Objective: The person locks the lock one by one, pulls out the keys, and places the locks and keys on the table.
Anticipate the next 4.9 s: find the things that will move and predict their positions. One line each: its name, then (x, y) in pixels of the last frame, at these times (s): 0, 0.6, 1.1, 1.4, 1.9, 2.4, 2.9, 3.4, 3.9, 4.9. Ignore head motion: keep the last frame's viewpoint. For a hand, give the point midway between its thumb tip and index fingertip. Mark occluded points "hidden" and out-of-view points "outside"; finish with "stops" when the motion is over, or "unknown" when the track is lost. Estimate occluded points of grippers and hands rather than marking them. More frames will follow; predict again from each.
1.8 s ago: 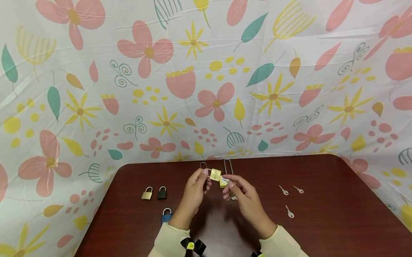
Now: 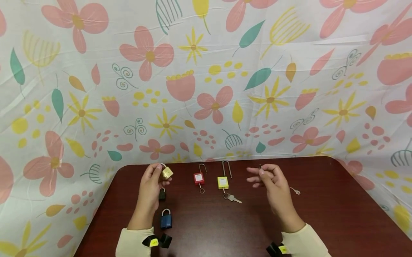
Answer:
brass padlock: (167, 172) (151, 190) (147, 203) (146, 209) (146, 218) stops
small silver key: (260, 168) (271, 177) (283, 187) (289, 195) (294, 206) (297, 209) (298, 210) (298, 210) (298, 210) hidden
left hand: (169, 166) (155, 181) (154, 194) (154, 201) (156, 210) stops
right hand: (267, 170) (278, 180) (291, 188) (296, 193) (300, 204) (304, 207) (306, 208) (306, 209) (306, 209) (285, 194)

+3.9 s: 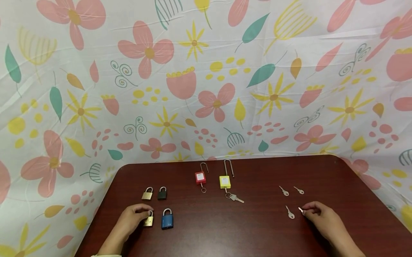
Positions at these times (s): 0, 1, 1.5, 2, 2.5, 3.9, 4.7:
left hand: (158, 212) (158, 213) (156, 210) (157, 202) (169, 193) (211, 176) (214, 175)
right hand: (310, 209) (289, 194) (267, 189) (250, 189) (239, 188) (228, 182) (231, 182)

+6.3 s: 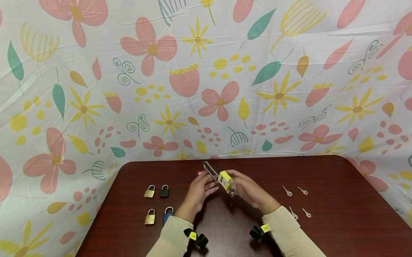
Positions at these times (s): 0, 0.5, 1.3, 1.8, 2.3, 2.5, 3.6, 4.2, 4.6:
yellow long-shackle padlock: (225, 179) (226, 179) (225, 180) (224, 178) (222, 177) (221, 178) (217, 177) (213, 175) (213, 175)
pair of silver keys on a ring: (232, 193) (238, 192) (236, 186) (234, 182) (234, 182) (232, 183) (229, 182) stops
left hand: (217, 173) (213, 169) (207, 165) (207, 165) (207, 165) (209, 166) (209, 166) (205, 164) (205, 164)
right hand: (232, 177) (234, 175) (231, 179) (230, 178) (228, 178) (227, 178) (223, 176) (229, 179) (228, 180)

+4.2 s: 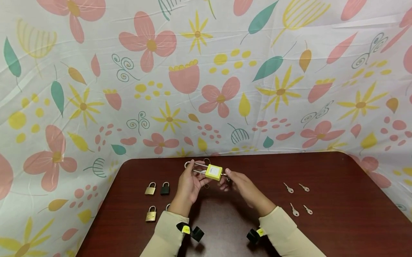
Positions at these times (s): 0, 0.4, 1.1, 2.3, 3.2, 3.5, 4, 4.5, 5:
yellow long-shackle padlock: (214, 172) (214, 172) (214, 174) (209, 172) (206, 170) (203, 169) (192, 168) (188, 173) (187, 180)
pair of silver keys on a ring: (226, 176) (226, 179) (225, 177) (221, 179) (221, 178) (225, 173) (240, 165) (253, 162) (259, 165)
left hand: (205, 161) (206, 161) (207, 162) (217, 169) (213, 167) (210, 164) (199, 165) (195, 170) (192, 175)
right hand: (230, 176) (229, 177) (229, 180) (225, 179) (226, 177) (231, 173) (245, 164) (259, 161) (266, 164)

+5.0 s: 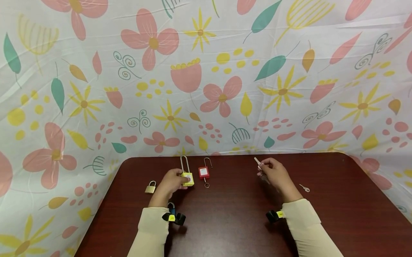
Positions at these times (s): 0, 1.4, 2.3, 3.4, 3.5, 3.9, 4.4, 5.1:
pair of silver keys on a ring: (260, 165) (261, 178) (260, 177) (261, 175) (261, 175) (262, 176) (266, 180) (269, 184)
left hand: (193, 175) (194, 182) (193, 183) (193, 183) (193, 183) (193, 179) (202, 170) (209, 171)
right hand: (267, 164) (267, 172) (265, 176) (266, 176) (266, 176) (266, 176) (266, 171) (263, 165)

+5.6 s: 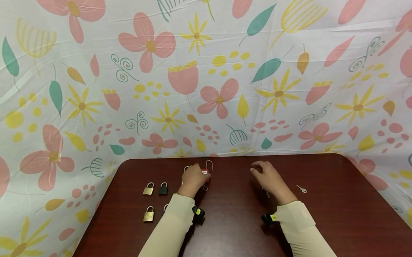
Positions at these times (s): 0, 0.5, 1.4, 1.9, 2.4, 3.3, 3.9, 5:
red padlock: (205, 173) (208, 172) (211, 178) (217, 186) (221, 191) (224, 190) (223, 190) (209, 172)
silver key with ring: (205, 186) (206, 187) (206, 189) (213, 197) (216, 199) (222, 203) (222, 203) (212, 183)
left hand: (211, 171) (214, 175) (219, 179) (226, 184) (229, 189) (231, 185) (230, 184) (213, 168)
right hand: (258, 167) (257, 168) (251, 169) (240, 168) (230, 167) (229, 168) (226, 169) (216, 186)

